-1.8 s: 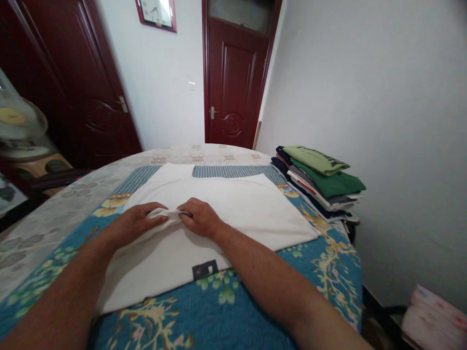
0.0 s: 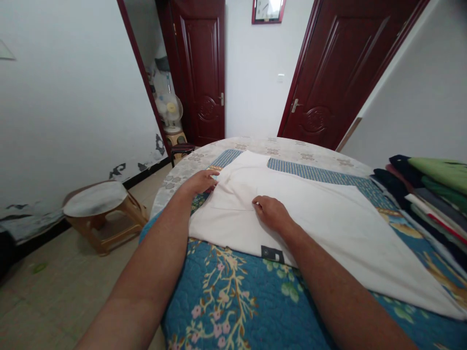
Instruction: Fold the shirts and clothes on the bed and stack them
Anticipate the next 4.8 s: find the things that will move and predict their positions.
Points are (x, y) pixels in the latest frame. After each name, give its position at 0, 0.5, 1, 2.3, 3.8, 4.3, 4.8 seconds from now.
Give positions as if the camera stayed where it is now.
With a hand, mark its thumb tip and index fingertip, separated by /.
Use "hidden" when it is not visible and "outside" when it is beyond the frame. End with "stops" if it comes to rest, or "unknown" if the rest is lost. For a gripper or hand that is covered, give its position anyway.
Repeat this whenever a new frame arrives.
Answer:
white T-shirt: (296, 214) (298, 212) (297, 211) (295, 210) hidden (277, 202) (284, 208)
left hand: (219, 184)/(222, 176) (216, 190)/(222, 184) (229, 185)/(232, 172) (247, 203)/(250, 190) unknown
right hand: (256, 205)/(253, 205) (256, 204)/(252, 203) (253, 205)/(249, 198) (249, 207)/(246, 198) outside (462, 315)/(449, 309) outside

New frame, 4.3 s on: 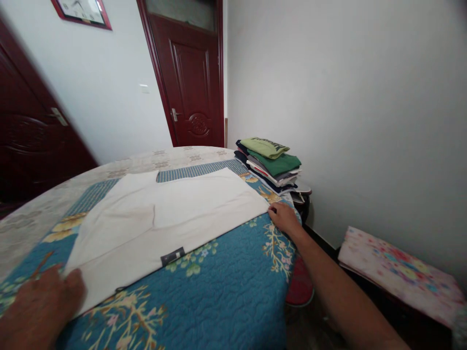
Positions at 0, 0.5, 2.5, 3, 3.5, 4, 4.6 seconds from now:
white T-shirt: (171, 214) (174, 216) (197, 230) (189, 221) (191, 224) (185, 227) (184, 228)
right hand: (271, 211)/(269, 211) (276, 210)/(276, 213) (226, 172)/(227, 172) unknown

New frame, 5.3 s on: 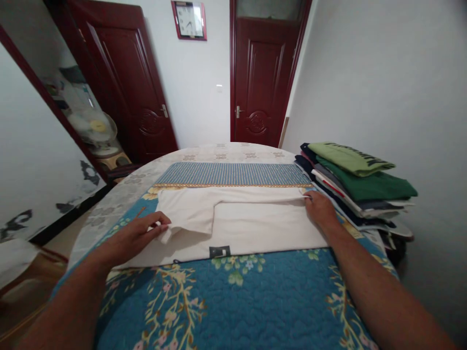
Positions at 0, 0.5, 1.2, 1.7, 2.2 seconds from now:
left hand: (168, 226)/(169, 228) (155, 240)/(150, 247) (189, 236)/(189, 235) (182, 226)/(182, 228) (195, 248)/(192, 254)

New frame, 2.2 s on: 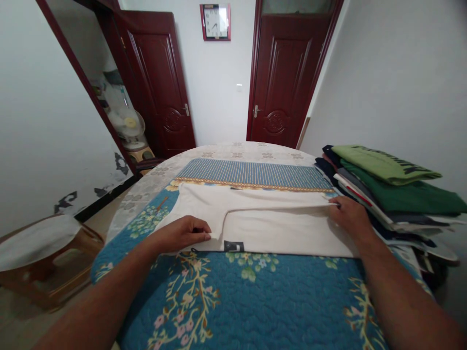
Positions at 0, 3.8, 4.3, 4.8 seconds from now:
white T-shirt: (248, 221) (239, 222) (233, 217) (235, 216)
left hand: (212, 237)/(209, 244) (183, 193)/(183, 185) unknown
right hand: (332, 207)/(329, 205) (328, 193)/(326, 195) (326, 202)/(326, 196) (339, 204)/(334, 199)

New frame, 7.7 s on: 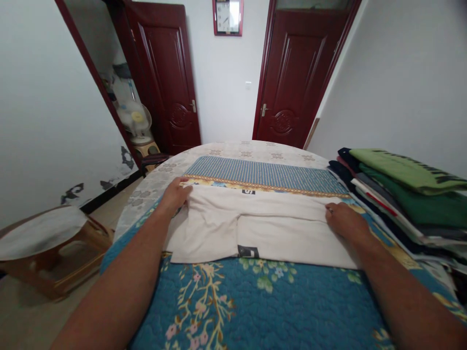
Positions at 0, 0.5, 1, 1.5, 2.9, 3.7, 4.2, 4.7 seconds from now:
white T-shirt: (259, 225) (254, 221) (254, 220) (254, 220) (263, 231) (263, 227) (269, 226) (270, 224)
left hand: (194, 188)/(189, 181) (192, 202)/(191, 188) (224, 204)/(225, 191) (216, 212)/(212, 195) (192, 244)/(193, 248) (203, 209)/(200, 217) (203, 205)/(208, 193) (201, 207)/(206, 200)
right hand: (329, 211)/(326, 208) (355, 218)/(356, 220) (307, 204)/(308, 195) (329, 203)/(337, 200) (299, 224)/(292, 215) (232, 226)/(230, 232) (242, 212)/(239, 213) (245, 220)/(244, 213)

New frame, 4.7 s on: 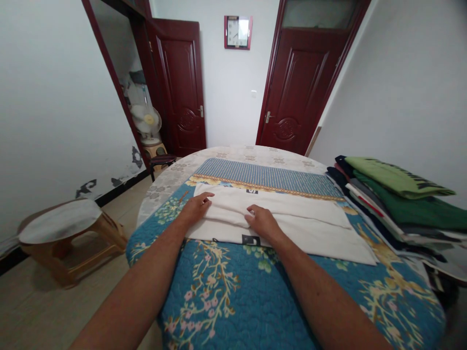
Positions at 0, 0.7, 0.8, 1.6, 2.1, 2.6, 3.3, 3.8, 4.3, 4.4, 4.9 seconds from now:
white T-shirt: (270, 218) (269, 217) (269, 216) (257, 212) (257, 212) (257, 212) (255, 214) (256, 214) (255, 215) (254, 215) (247, 215)
left hand: (210, 202)/(214, 197) (225, 198)/(222, 194) (227, 197)/(226, 192) (241, 207)/(240, 195) (245, 212)/(234, 196) stops
right hand: (248, 215)/(248, 209) (250, 216)/(249, 213) (250, 216)/(249, 213) (253, 211)/(255, 207) (252, 213)/(259, 202) (305, 218)/(311, 209) (348, 217)/(352, 225) (343, 220)/(342, 221) unknown

